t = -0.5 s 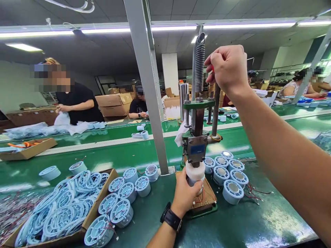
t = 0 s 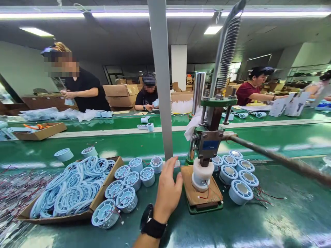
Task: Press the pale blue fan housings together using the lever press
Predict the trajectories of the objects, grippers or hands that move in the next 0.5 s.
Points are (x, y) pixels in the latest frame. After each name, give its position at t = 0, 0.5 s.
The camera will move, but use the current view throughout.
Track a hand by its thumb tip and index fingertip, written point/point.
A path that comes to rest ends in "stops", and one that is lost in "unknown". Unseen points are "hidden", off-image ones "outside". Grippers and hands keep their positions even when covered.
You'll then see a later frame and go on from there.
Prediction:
press lever with red knob: (244, 84) (256, 83)
pale blue fan housing: (157, 164) (164, 172)
left hand: (177, 173)/(177, 158) (164, 173)/(167, 164)

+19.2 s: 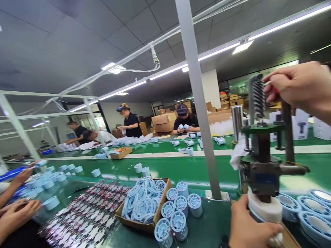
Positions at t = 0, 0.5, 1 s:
press lever with red knob: (287, 114) (306, 114) outside
left hand: (290, 237)/(267, 203) (273, 224)/(251, 189) (272, 227)/(257, 200)

